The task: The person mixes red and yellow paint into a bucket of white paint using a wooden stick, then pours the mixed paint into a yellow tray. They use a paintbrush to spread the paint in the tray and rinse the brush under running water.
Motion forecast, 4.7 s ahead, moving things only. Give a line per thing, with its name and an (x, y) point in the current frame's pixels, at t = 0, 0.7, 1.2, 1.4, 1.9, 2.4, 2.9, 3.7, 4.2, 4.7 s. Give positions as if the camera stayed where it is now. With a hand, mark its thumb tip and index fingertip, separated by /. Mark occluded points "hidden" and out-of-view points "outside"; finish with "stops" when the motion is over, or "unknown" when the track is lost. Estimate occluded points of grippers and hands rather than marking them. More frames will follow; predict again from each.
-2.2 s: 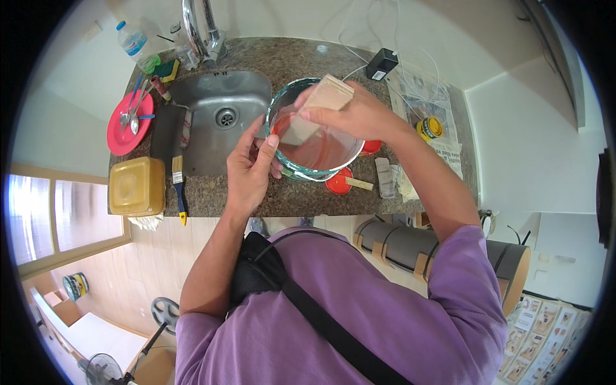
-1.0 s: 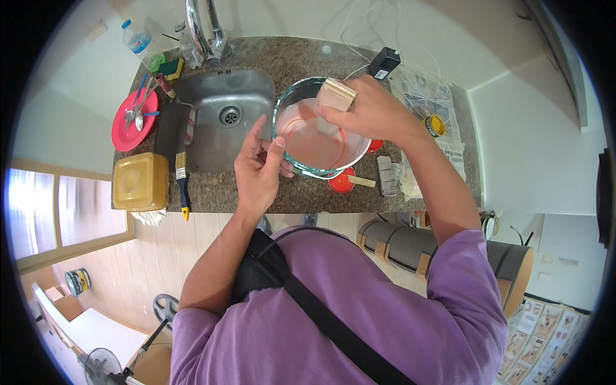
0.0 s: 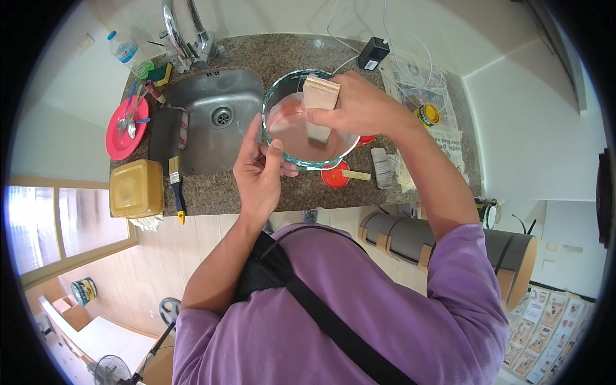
wooden stirring stick: (320, 109) (315, 91) (329, 99) (311, 105) (307, 99) (294, 88) (311, 92) (314, 93) (314, 109) (313, 84)
green paint bucket: (310, 121) (307, 119) (313, 121) (314, 123) (304, 123) (297, 121) (300, 120) stops
left hand: (275, 141)/(258, 118) (275, 142)/(259, 118) (278, 142)/(262, 118) (280, 141)/(265, 117) (270, 143)/(254, 119) (263, 140)/(248, 118) (265, 139)/(251, 117) (269, 139)/(253, 116) stops
right hand: (309, 114)/(312, 103) (308, 101)/(313, 92) (317, 106)/(320, 95) (305, 111)/(304, 100) (297, 111)/(294, 100) (287, 103)/(292, 93) (296, 104)/(305, 94) (300, 105)/(309, 98) (301, 112)/(305, 103) (300, 98)/(308, 92)

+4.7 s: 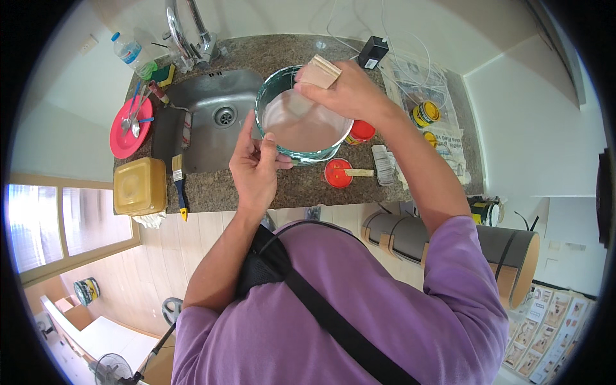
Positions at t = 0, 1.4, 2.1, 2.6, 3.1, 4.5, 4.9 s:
wooden stirring stick: (313, 82) (304, 86) (304, 99) (309, 85) (318, 89) (332, 79) (306, 86)
green paint bucket: (303, 116) (303, 117) (305, 116) (307, 116) (307, 114) (318, 109) (306, 123)
left hand: (272, 134)/(256, 112) (272, 136)/(256, 114) (274, 135)/(258, 113) (277, 135)/(260, 113) (280, 135)/(264, 113) (292, 132)/(271, 108) (271, 163)/(252, 141)
right hand: (300, 95)/(308, 89) (293, 94)/(300, 90) (291, 106)/(296, 99) (299, 97)/(311, 90) (308, 97)/(320, 91) (324, 78)/(328, 72) (367, 42)/(361, 30)

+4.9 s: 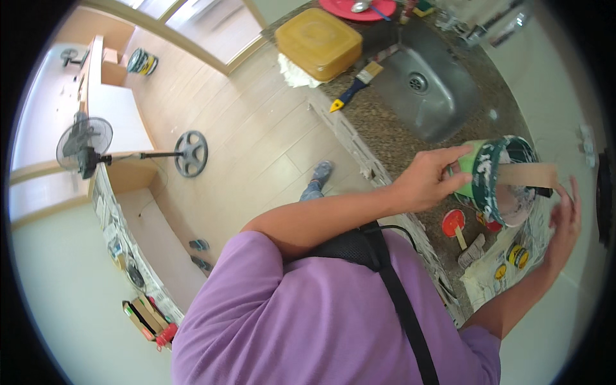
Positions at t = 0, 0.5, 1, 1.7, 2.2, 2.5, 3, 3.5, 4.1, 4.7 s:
left hand: (466, 176)/(467, 145) (256, 144)/(259, 148) (262, 161)/(262, 167) (264, 174)/(263, 168) (265, 170)/(265, 162) (264, 168)/(263, 160) (271, 183)/(270, 175) (214, 142)/(212, 131) (241, 95)/(240, 86) (302, 114)/(303, 105)
right hand: (566, 196)/(567, 181) (337, 159)/(340, 131) (297, 137)/(302, 126) (305, 136)/(305, 126) (275, 124)/(275, 120) (275, 126)/(275, 122) (275, 130)/(279, 122) (265, 132)/(276, 104) (402, 231)/(433, 241) (473, 292)/(491, 303)

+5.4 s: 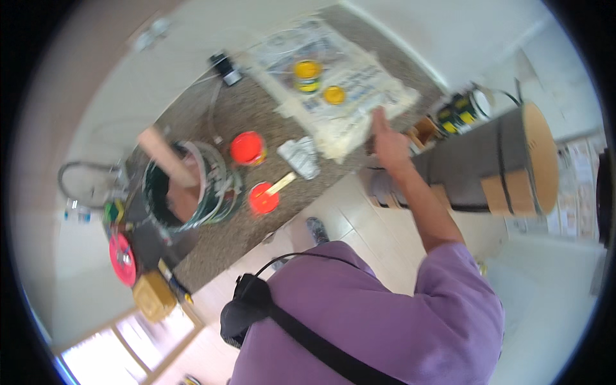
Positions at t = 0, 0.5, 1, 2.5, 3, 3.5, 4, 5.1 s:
wooden stirring stick: (167, 159) (167, 159) (183, 180) (188, 182) (198, 197) (193, 189) (200, 191) (203, 191)
green paint bucket: (190, 186) (190, 186) (195, 184) (193, 200) stops
left hand: (239, 298)/(235, 294) (163, 255)/(170, 244) (156, 174)/(162, 172) (160, 187)/(157, 177) stops
right hand: (385, 138)/(380, 111) (195, 127)/(204, 86) (184, 184)/(192, 166) (199, 189)/(184, 172) (204, 196)/(201, 181) (207, 193)/(186, 179) (203, 189)/(200, 173) (207, 191)/(201, 175)

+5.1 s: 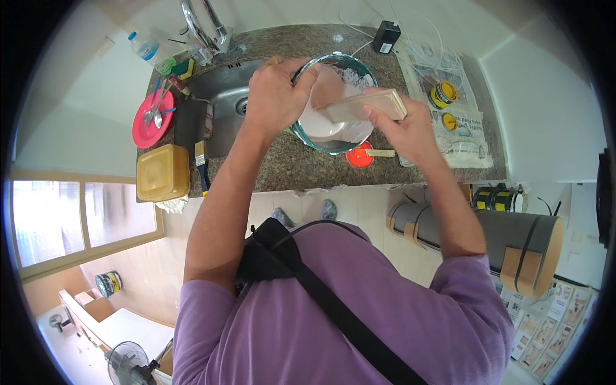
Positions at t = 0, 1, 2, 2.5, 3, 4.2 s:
wooden stirring stick: (364, 107) (364, 84) (368, 94) (362, 108) (372, 116) (366, 110)
right hand: (366, 110)/(363, 94) (361, 96)/(357, 75) (362, 103)/(359, 82) (368, 110)/(363, 97) (376, 115)/(373, 105) (377, 105)/(373, 92)

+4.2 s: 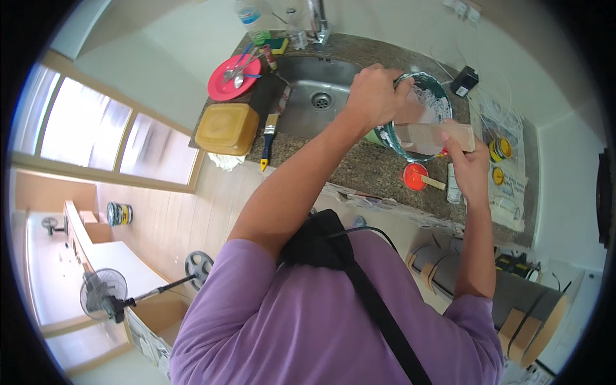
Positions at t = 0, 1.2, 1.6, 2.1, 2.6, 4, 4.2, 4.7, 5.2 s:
wooden stirring stick: (436, 137) (449, 109) stops
green paint bucket: (411, 117) (415, 133) stops
yellow plastic tray: (226, 129) (221, 128) (179, 125) (183, 122) (207, 125) stops
white rag: (226, 161) (226, 161) (228, 145) (238, 122) (317, 111) (308, 108) (315, 104) (336, 127) (347, 102)
left hand: (410, 82)/(399, 77) (241, 138)/(223, 109) (166, 131)/(182, 125) (168, 129)/(176, 123) (177, 131)/(176, 126) (305, 96)/(308, 99) (297, 85)/(309, 93) (323, 42)/(319, 34) (339, 111)/(344, 100)
right hand: (447, 135)/(445, 124) (265, 153)/(264, 130) (235, 151)/(232, 136) (260, 100)/(243, 103) (335, 93)/(327, 93) (300, 104)/(311, 99) (319, 97)/(325, 94) (337, 124)/(340, 116) (354, 97)/(355, 94)

